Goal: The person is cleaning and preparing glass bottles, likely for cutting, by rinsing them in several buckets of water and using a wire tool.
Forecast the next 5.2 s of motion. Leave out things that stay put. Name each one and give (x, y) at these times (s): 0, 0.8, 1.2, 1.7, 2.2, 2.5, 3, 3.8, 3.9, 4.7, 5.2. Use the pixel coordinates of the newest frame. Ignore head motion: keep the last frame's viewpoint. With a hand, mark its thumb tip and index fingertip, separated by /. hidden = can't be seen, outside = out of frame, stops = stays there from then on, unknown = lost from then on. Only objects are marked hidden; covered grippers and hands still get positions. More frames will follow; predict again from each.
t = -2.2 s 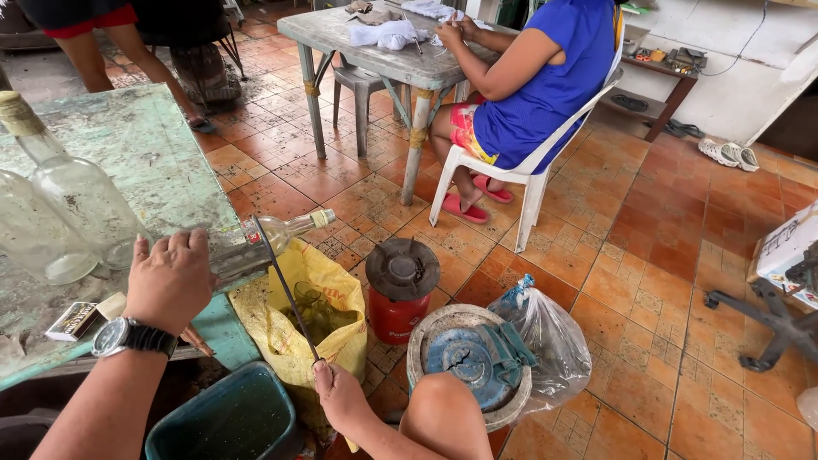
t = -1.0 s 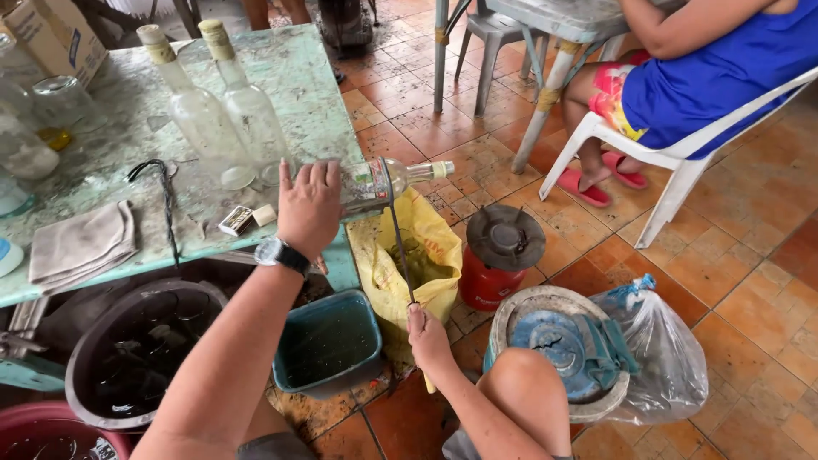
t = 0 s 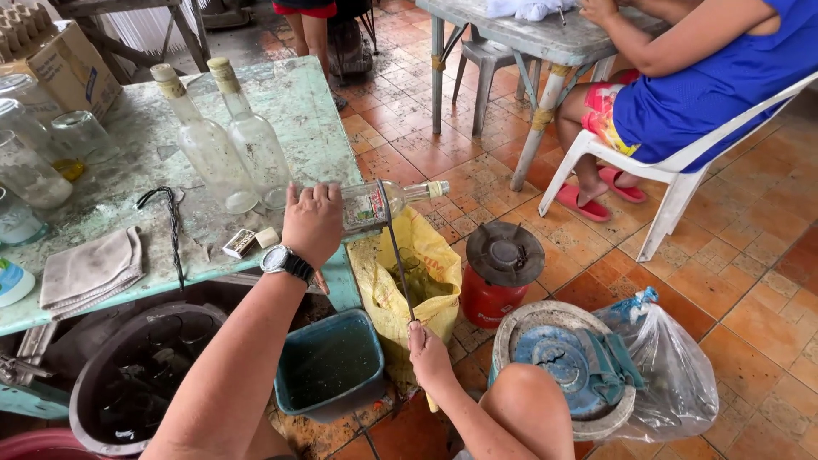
left hand: (331, 212)/(336, 186) (330, 224)/(336, 187) (336, 224)/(335, 187) (340, 228)/(335, 191) (342, 227)/(335, 193) (334, 224)/(335, 188) (339, 224)/(335, 188) (337, 225)/(334, 187) (342, 225)/(335, 188) (334, 226)/(334, 188) (343, 228)/(336, 187)

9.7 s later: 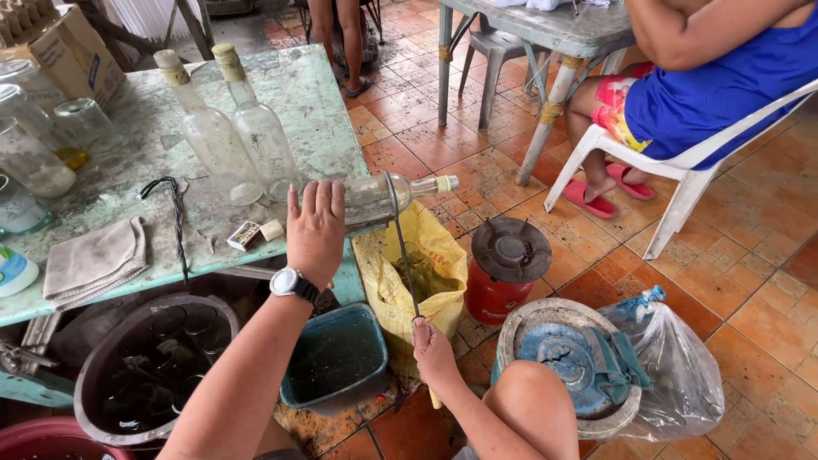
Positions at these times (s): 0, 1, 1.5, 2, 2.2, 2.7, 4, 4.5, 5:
clear glass bottle: (364, 198) (366, 193) (362, 200) (359, 198) (360, 197) (375, 196) (426, 196) (359, 248) (323, 313)
wire loop tool with wooden handle: (413, 290) (413, 287) (413, 290) (414, 291) (417, 293) (445, 296) (475, 310) (554, 261) (575, 324)
left hand: (330, 215)/(339, 181) (340, 218)/(341, 178) (344, 218)/(341, 173) (340, 227)/(334, 179) (340, 232)/(332, 179) (353, 226)/(342, 177) (427, 210)/(414, 163) (356, 274)/(328, 223) unknown
right hand: (418, 315)/(419, 344) (420, 314)/(421, 345) (420, 315)/(421, 344) (421, 317)/(421, 347) (425, 317)/(420, 347) (448, 317)/(432, 343) (479, 327)/(457, 350) (550, 300)/(537, 301) (579, 369)/(591, 361)

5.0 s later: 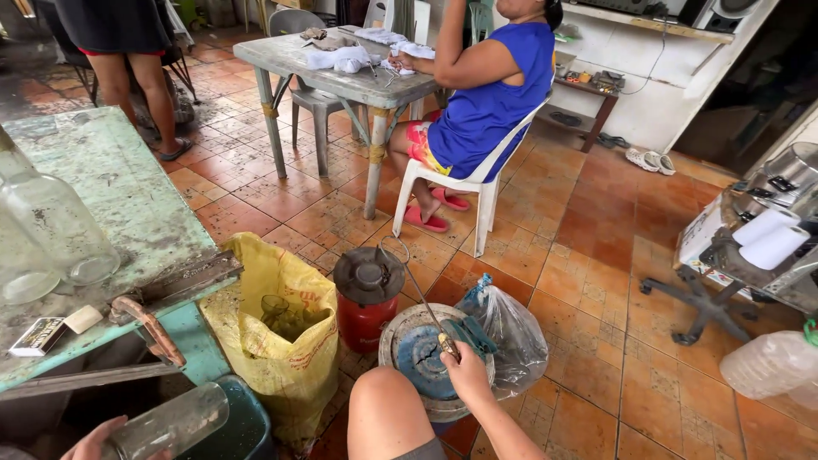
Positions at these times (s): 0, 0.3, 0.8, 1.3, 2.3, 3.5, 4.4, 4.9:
clear glass bottle: (177, 394) (165, 432) (151, 439) (144, 445) (150, 444) (149, 442) (158, 443) (158, 443)
wire loop tool with wooden handle: (432, 316) (426, 317) (418, 326) (401, 316) stops
right hand: (443, 351)/(451, 342) (440, 357)/(449, 344) (428, 355)/(437, 343) (416, 350)/(425, 339) (411, 348)/(420, 338) (409, 353)/(420, 341) (396, 352)/(415, 333) (407, 354)/(420, 348)

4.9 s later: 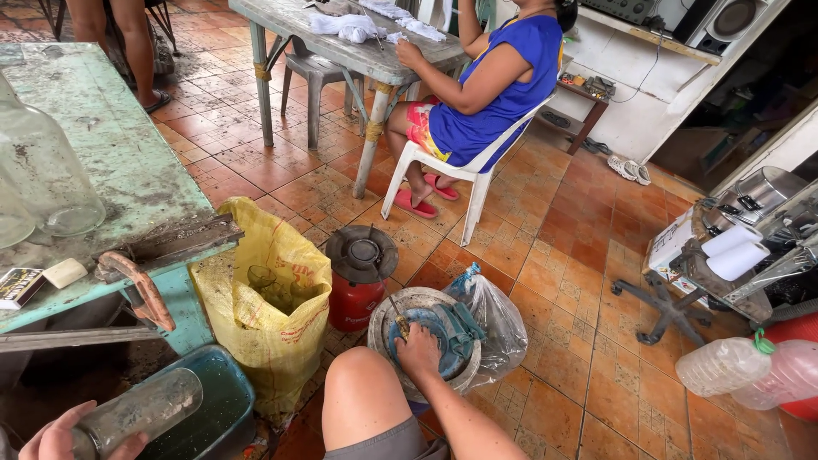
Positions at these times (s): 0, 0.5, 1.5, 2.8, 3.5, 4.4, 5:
clear glass bottle: (138, 413) (140, 413) (141, 412) (138, 413) (99, 413) hidden hidden
left hand: (144, 435)/(92, 408) (143, 439)/(91, 404) (149, 433)/(92, 400) (142, 435)/(92, 406) (97, 445)/(27, 421) unknown
right hand: (398, 337)/(410, 332) (400, 337)/(408, 335) (399, 337)/(408, 331) (298, 353)/(300, 354) (294, 383)/(300, 365) (293, 365)/(305, 358) (296, 363)/(305, 352)

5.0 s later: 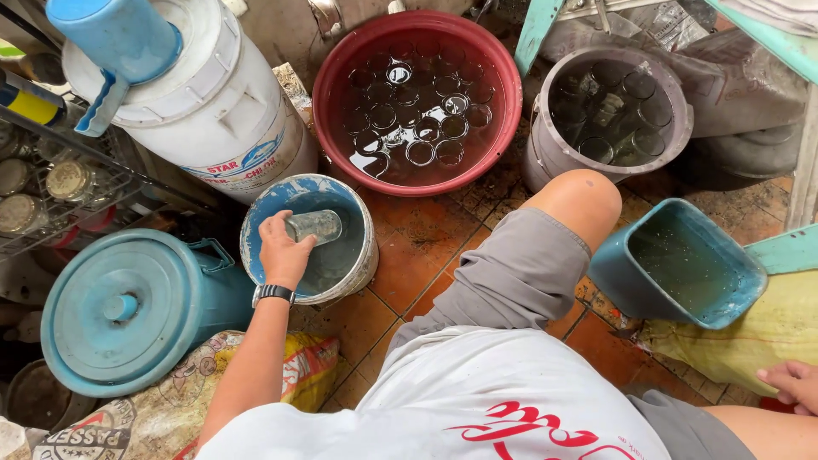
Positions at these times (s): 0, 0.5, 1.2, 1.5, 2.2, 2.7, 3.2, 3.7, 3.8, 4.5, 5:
clear glass bottle: (313, 229) (326, 243) hidden hidden hidden hidden hidden hidden hidden hidden hidden
left hand: (314, 236)/(292, 215) (326, 252)/(307, 228) (266, 220)/(238, 208) (285, 210)/(257, 194) (285, 215)/(259, 200) (289, 215)/(265, 200) (291, 218)/(266, 204) (295, 220)/(297, 212) (308, 218)/(313, 213) (519, 150)/(507, 169) outside

